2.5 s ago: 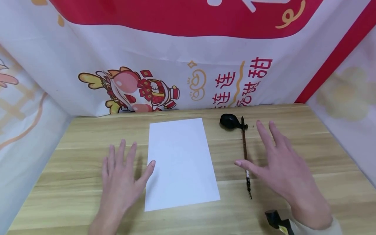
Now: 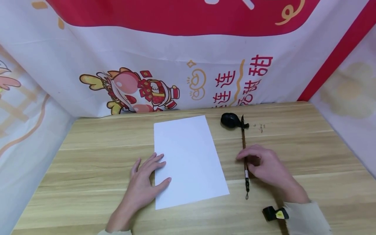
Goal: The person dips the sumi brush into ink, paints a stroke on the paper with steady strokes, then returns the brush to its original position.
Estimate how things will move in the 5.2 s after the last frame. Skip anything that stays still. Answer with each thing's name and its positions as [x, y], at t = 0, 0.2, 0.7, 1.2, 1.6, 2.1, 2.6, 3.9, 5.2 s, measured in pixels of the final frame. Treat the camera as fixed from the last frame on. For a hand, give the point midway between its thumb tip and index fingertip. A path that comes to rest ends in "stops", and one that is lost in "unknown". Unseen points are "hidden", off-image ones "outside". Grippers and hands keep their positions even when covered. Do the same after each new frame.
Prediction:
brown and black sumi brush: [245, 155] [244, 155] [244, 154] [247, 148] [246, 146] [250, 131] [249, 104] [246, 94] [253, 96]
right hand: [240, 162] [239, 163] [239, 163] [244, 154] [245, 149] [251, 130] [247, 99] [243, 89] [253, 88]

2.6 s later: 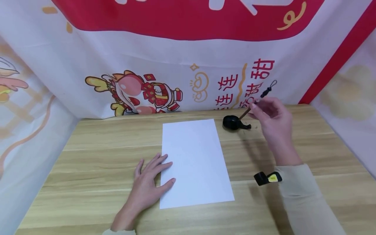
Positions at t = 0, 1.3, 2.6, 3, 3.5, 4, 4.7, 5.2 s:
brown and black sumi brush: [251, 107] [249, 97] [256, 99] [258, 95] [257, 95] [258, 96] [257, 93] [256, 94]
right hand: [249, 102] [245, 92] [255, 90] [256, 89] stops

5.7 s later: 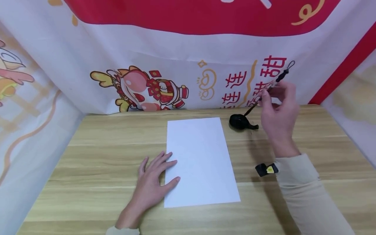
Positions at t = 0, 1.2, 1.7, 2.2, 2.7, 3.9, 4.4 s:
brown and black sumi brush: [265, 94] [259, 97] [258, 97] [262, 96] [260, 97] [260, 99] [256, 97]
right hand: [263, 86] [259, 89] [258, 90] [261, 89] [259, 90] [257, 92] [255, 91]

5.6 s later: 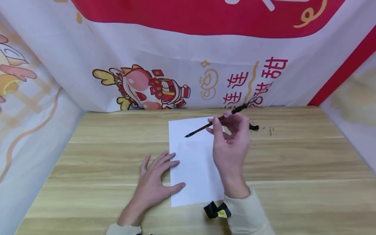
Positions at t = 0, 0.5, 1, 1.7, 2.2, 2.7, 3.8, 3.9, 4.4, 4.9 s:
brown and black sumi brush: [216, 122] [201, 128] [197, 129] [196, 130] stops
right hand: [217, 117] [200, 123] [195, 124] [194, 125] [193, 125] [193, 126] [194, 126] [194, 126] [191, 128] [191, 128]

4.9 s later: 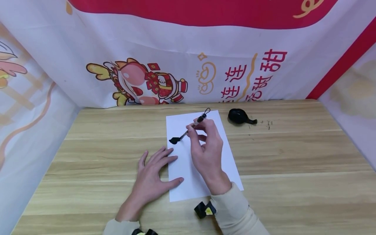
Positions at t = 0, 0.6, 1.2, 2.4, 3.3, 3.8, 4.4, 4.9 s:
brown and black sumi brush: [191, 128] [193, 128] [195, 127] [201, 127] [208, 126] [212, 124] [216, 124] [220, 122]
right hand: [188, 124] [190, 124] [192, 124] [198, 123] [206, 121] [209, 120] [215, 118] [218, 117]

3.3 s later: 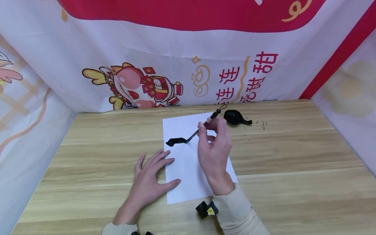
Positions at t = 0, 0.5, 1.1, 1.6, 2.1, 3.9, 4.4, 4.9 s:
brown and black sumi brush: [203, 127] [206, 125] [210, 125] [214, 123] [218, 122] [227, 121] stops
right hand: [200, 122] [204, 121] [209, 119] [213, 118] [217, 117] [225, 114] [227, 114] [228, 114]

